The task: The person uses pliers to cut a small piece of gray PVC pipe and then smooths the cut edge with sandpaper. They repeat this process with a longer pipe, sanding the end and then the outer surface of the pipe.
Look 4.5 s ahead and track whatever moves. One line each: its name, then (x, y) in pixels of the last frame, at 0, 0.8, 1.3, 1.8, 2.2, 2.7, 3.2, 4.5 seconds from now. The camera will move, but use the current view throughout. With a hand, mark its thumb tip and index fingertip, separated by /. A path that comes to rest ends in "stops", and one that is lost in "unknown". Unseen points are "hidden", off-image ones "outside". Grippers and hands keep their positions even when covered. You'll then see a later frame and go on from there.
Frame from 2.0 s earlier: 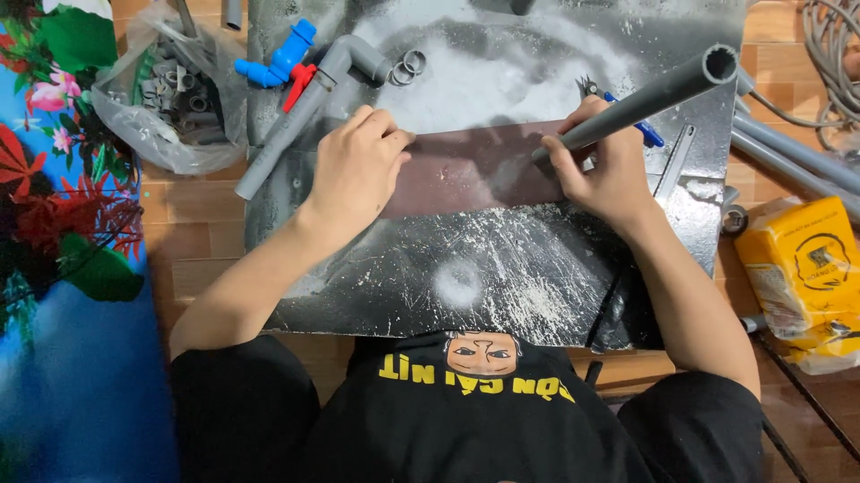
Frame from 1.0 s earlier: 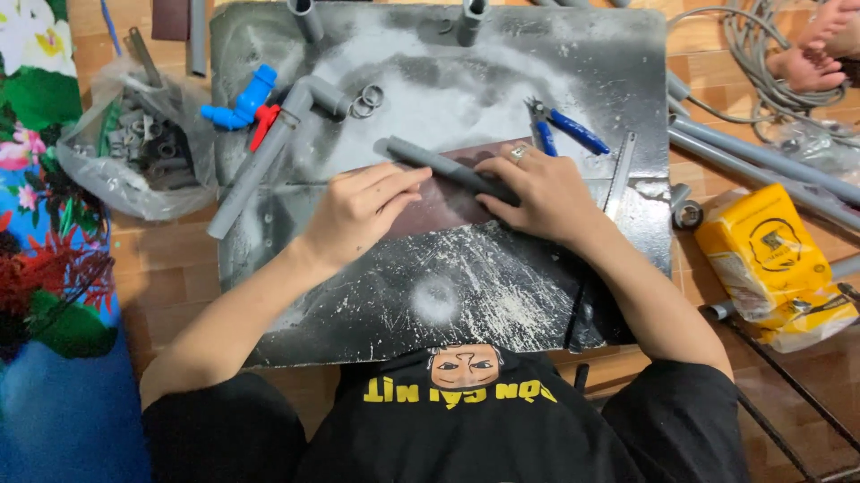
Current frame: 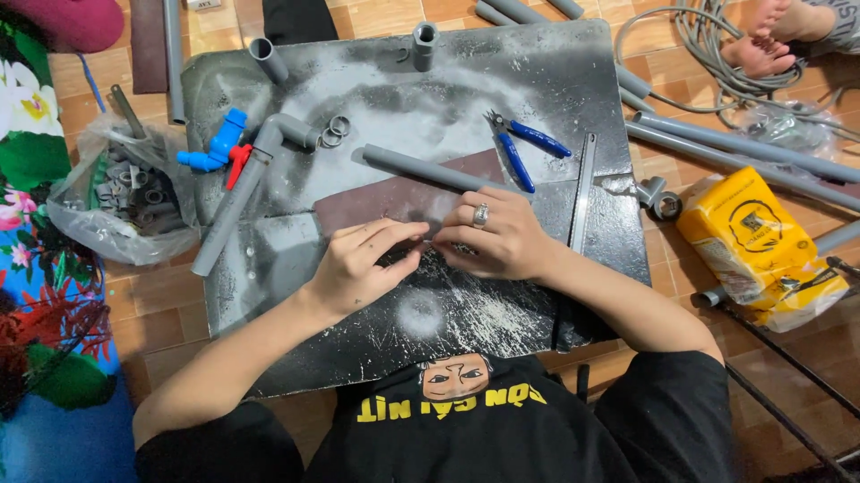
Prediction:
gray PVC pipe: (443, 176) (443, 176) (443, 176) (443, 176) (435, 172) (437, 224) (423, 173) (422, 165)
left hand: (418, 237)/(428, 229) (412, 235)/(423, 250) (410, 224)/(418, 228) (389, 195)/(402, 165) (399, 194)/(411, 162) (420, 225)/(421, 205) (376, 181)/(391, 160) (379, 191)/(390, 172)
right hand: (436, 239)/(441, 238) (433, 247)/(438, 246) (450, 219)/(450, 216) (482, 178)/(490, 186) (477, 180)/(480, 171) (476, 177)/(466, 167) (491, 146)/(494, 128) (495, 139)/(495, 149)

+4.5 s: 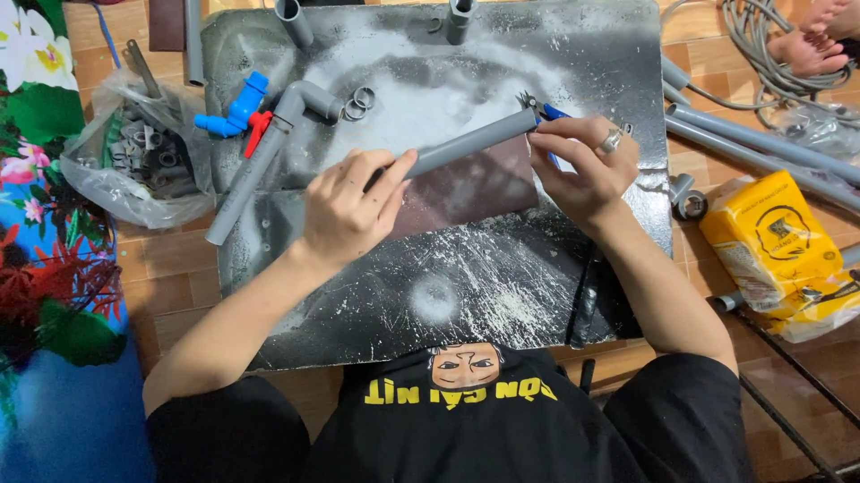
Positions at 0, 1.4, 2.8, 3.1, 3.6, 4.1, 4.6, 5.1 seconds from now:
gray PVC pipe: (454, 149) (451, 152) (446, 151) (446, 155) (450, 161) (442, 152) (439, 146) (436, 149)
left hand: (403, 173)/(418, 154) (399, 171)/(417, 151) (392, 162)/(413, 143) (389, 159)/(414, 150) (388, 162)/(415, 154) (384, 155)/(408, 146) (382, 162)/(405, 144) (381, 153)/(407, 143)
right hand: (532, 127)/(532, 139) (528, 134)/(542, 120) (522, 151)/(541, 121) (517, 152)/(528, 109) (517, 161)/(531, 125) (520, 145)/(538, 119) (540, 133)/(558, 108) (519, 138)/(528, 127)

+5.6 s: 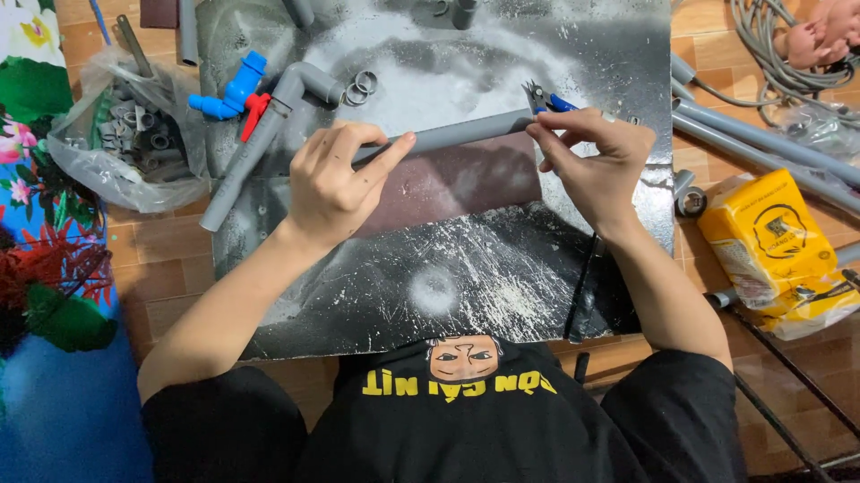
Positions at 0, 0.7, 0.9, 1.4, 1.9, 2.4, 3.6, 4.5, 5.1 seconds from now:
gray PVC pipe: (445, 137) (447, 138) (444, 132) (446, 140) (445, 140) (424, 115) (400, 125) (400, 125) (405, 118)
left hand: (382, 138)/(416, 132) (383, 141)/(419, 134) (378, 138)/(414, 132) (383, 139)/(416, 136) (387, 138)/(418, 136) (377, 143)/(390, 112) (457, 212)/(446, 222) (324, 118)/(309, 121) (366, 134)/(373, 117)
right hand: (529, 124)/(535, 114) (522, 129)/(533, 129) (525, 125)/(529, 123) (526, 134)/(537, 125) (526, 129)/(540, 114) (529, 159)/(512, 145) (476, 221)/(478, 227) (503, 162)/(505, 160) (502, 149)/(502, 147)

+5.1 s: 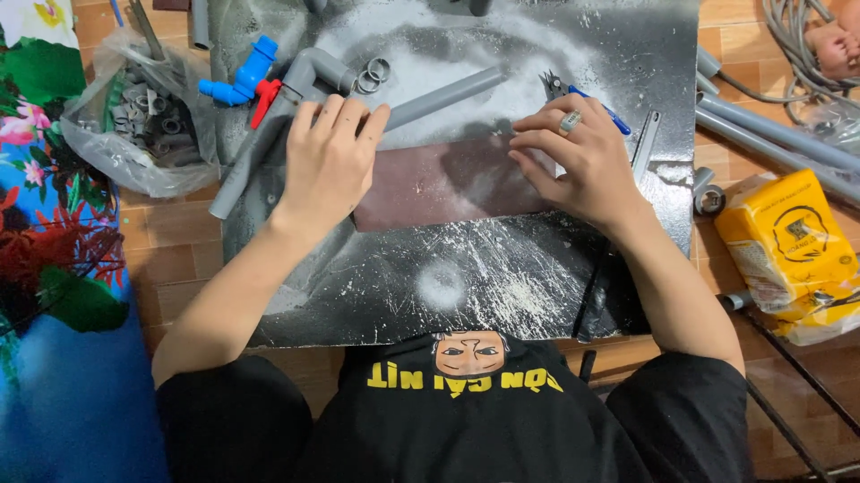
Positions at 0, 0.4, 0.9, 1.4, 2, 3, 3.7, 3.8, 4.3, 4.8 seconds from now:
gray PVC pipe: (417, 109) (453, 142) (603, 62) (611, 95) (576, 114) (574, 118) (559, 101) (552, 98) (556, 96) (536, 109)
reddish-brown sandpaper sheet: (454, 181) (454, 181) (454, 181) (460, 171) (425, 182) (424, 183) (429, 183) (432, 179) (441, 181) (431, 189)
left hand: (377, 125)/(385, 108) (426, 148)/(441, 146) (430, 166)/(449, 162) (429, 215)/(431, 156) (436, 216)/(455, 174) (439, 216)/(457, 179) (443, 215)/(456, 175) (444, 212)/(454, 174) (445, 208)/(465, 166) (440, 213)/(458, 172)
right hand: (516, 143)/(516, 141) (516, 130)/(515, 101) (537, 130)/(564, 68) (536, 137)/(546, 109) (510, 144)/(520, 126) (505, 146)/(514, 134) (506, 140)/(509, 128) (503, 142)/(505, 128) (513, 153)/(511, 129) (506, 142)/(507, 129)

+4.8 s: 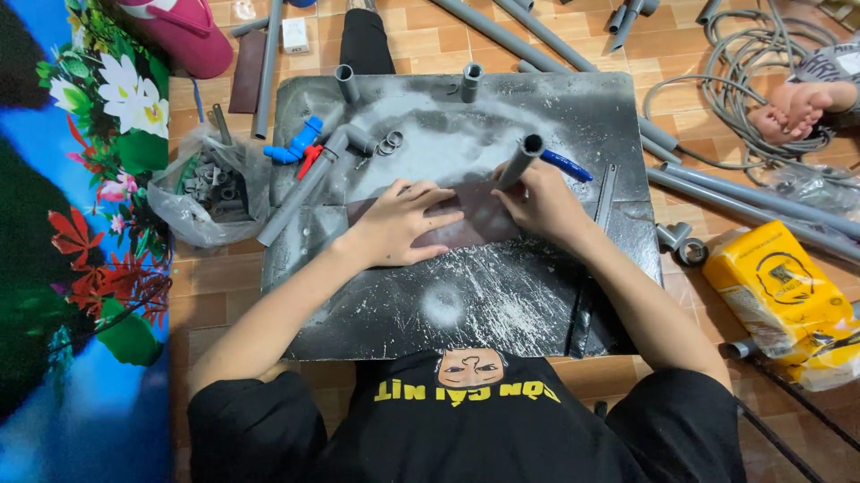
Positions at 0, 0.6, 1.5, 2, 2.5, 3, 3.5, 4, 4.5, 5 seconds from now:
gray PVC pipe: (517, 164) (525, 147) (511, 149) (510, 156) (518, 166) (511, 162) (508, 160) (511, 181) (521, 156) (530, 152)
right hand: (499, 191)/(498, 181) (495, 195)/(493, 184) (492, 205)/(494, 193) (481, 209)/(481, 196) (493, 201)/(492, 191) (492, 206)/(493, 198) (487, 218)/(491, 207) (488, 216)/(487, 210) (492, 206)/(494, 197) (492, 211)/(498, 202)

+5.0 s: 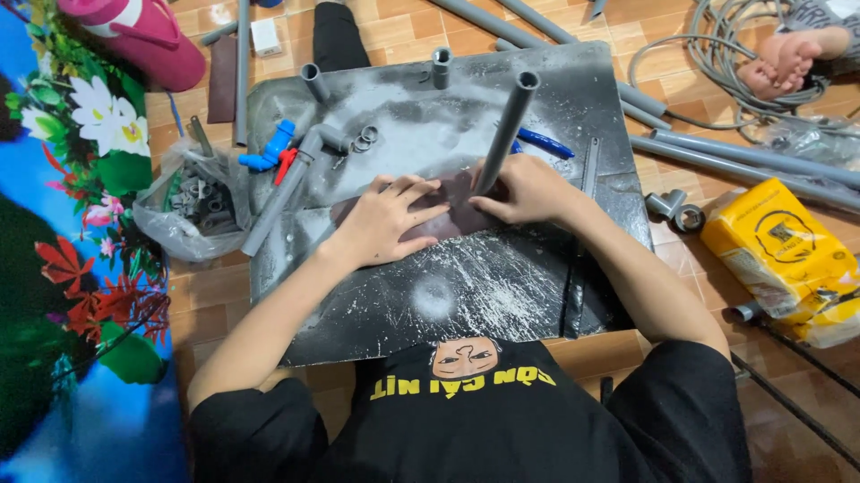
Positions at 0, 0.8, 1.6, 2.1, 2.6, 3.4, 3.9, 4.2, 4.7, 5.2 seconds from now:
gray PVC pipe: (505, 134) (486, 163) (488, 164) (489, 168) (496, 141) (503, 139) (491, 153) (479, 193) (478, 202) (485, 218)
right hand: (475, 199)/(481, 190) (474, 208)/(483, 196) (468, 214)/(470, 183) (473, 208)/(476, 188) (476, 196)/(482, 185) (480, 188)/(490, 183) (477, 205)/(486, 195) (474, 213)/(490, 205) (471, 212)/(485, 200) (479, 208)/(470, 198)

